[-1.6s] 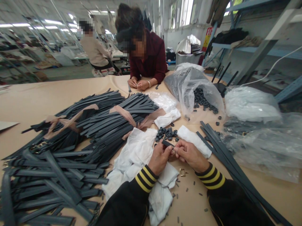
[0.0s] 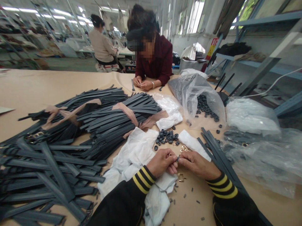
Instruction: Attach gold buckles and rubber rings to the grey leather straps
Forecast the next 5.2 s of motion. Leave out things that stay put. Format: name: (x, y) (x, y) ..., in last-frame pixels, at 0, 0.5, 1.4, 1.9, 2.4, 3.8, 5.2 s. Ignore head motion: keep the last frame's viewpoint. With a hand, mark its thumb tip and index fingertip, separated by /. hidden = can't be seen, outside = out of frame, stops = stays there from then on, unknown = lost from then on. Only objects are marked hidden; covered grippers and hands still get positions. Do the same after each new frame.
grey leather strap: (179, 158) (183, 160) (196, 147) (193, 146) (190, 141) (183, 159) (181, 164)
gold buckle: (177, 156) (174, 154) (170, 149) (169, 150) (169, 150) (173, 155) hidden
dark grey rubber ring: hidden (175, 139) (177, 150) (175, 150) (173, 148) hidden hidden
left hand: (179, 156)/(176, 159) (177, 153)/(174, 157) (173, 147)/(171, 150) (172, 150)/(171, 154) (171, 149)/(173, 150) (176, 152)/(174, 158) (180, 160)/(178, 162)
right hand: (179, 160)/(184, 167) (176, 146)/(175, 145) (177, 150)/(177, 150) (178, 152)/(175, 149) (175, 151)/(175, 149) (186, 164)/(191, 173) (182, 166)/(188, 176)

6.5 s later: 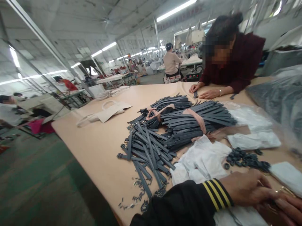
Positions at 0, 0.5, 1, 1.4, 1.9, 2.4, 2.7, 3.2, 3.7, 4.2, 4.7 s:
grey leather strap: hidden hidden outside (277, 195) (284, 205) (294, 213) outside outside outside (299, 204) (285, 211)

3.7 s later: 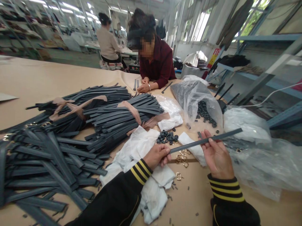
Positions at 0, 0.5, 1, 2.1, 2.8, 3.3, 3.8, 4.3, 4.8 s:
grey leather strap: (204, 141) (185, 159) (181, 166) (187, 157) (184, 156) (182, 156) (180, 158) (179, 158) (176, 158)
dark grey rubber ring: hidden hidden hidden (172, 137) (172, 153) (170, 152) (171, 152) (173, 153) hidden
left hand: (172, 149)/(170, 154) (171, 146)/(167, 151) (171, 145)/(168, 152) (173, 143)/(172, 143) (175, 152)/(173, 153) (174, 151)/(171, 151) (173, 151)/(171, 152) (172, 151)/(173, 152) (178, 154)/(174, 161)
right hand: (210, 138)/(211, 134) (184, 158)/(180, 155) (173, 156)/(171, 157) (182, 152)/(181, 152) (175, 152)/(176, 157) (177, 151)/(176, 158) (179, 155)/(180, 164) (177, 154)/(177, 163) (175, 152)/(173, 155)

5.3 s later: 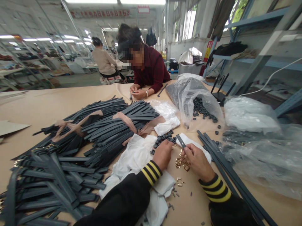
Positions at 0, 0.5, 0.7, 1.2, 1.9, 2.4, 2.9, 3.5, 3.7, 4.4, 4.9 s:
grey leather strap: (187, 151) (182, 156) (185, 157) (183, 160) (174, 162) (173, 163) (176, 160) (172, 162) (172, 162) (171, 161) (170, 160)
gold buckle: hidden hidden hidden (172, 158) (164, 156) (160, 154) (163, 155) (169, 160) stops
left hand: (171, 148)/(174, 149) (170, 148)/(172, 146) (169, 149)/(172, 147) (172, 158)/(172, 159) (165, 155)/(165, 157) (162, 154)/(161, 155) (163, 156)/(162, 155) (170, 160)/(170, 165) (168, 157)/(168, 163) (171, 160)/(172, 165) (169, 158)/(171, 159)
right hand: (183, 148)/(182, 153) (179, 155)/(178, 156) (178, 155)/(178, 157) (174, 157)/(175, 161) (172, 158)/(170, 157) (172, 163)/(170, 163) (175, 161)/(174, 161) (170, 162)/(173, 162) stops

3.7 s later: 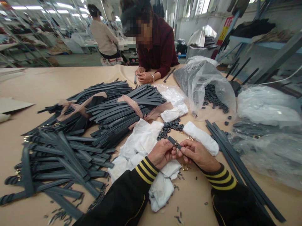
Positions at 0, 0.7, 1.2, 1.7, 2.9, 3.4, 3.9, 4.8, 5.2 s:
grey leather strap: (181, 148) (179, 147) (178, 145) (178, 146) (186, 153) (183, 156) (188, 160) (204, 142) (202, 142)
gold buckle: (176, 145) (177, 147) (178, 146) (180, 146) hidden (180, 152) (178, 150) (176, 145) (174, 146)
dark grey rubber ring: hidden hidden hidden hidden hidden hidden (165, 137) (183, 145) (181, 144)
left hand: (176, 143)/(176, 148) (180, 146)/(180, 150) (178, 144)/(178, 145) (179, 147)/(180, 147) (178, 146)/(176, 151) (186, 155)/(182, 156) (186, 156)/(183, 161) (179, 143)/(176, 147) (179, 145)/(176, 148)
right hand: (180, 149)/(179, 149) (178, 148)/(180, 146) (180, 147)/(179, 147) (180, 148)/(182, 147) (179, 155)/(183, 159) (184, 156)/(189, 167) (167, 137)/(164, 139) (184, 144)/(187, 148) (182, 146)/(185, 146)

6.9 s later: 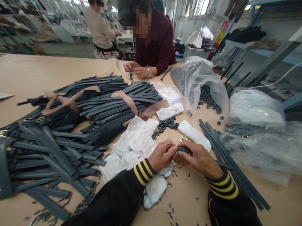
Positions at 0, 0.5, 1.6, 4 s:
right hand: (180, 152)/(176, 149) (179, 152)/(176, 150) (180, 154)/(174, 149) (210, 145)/(210, 148)

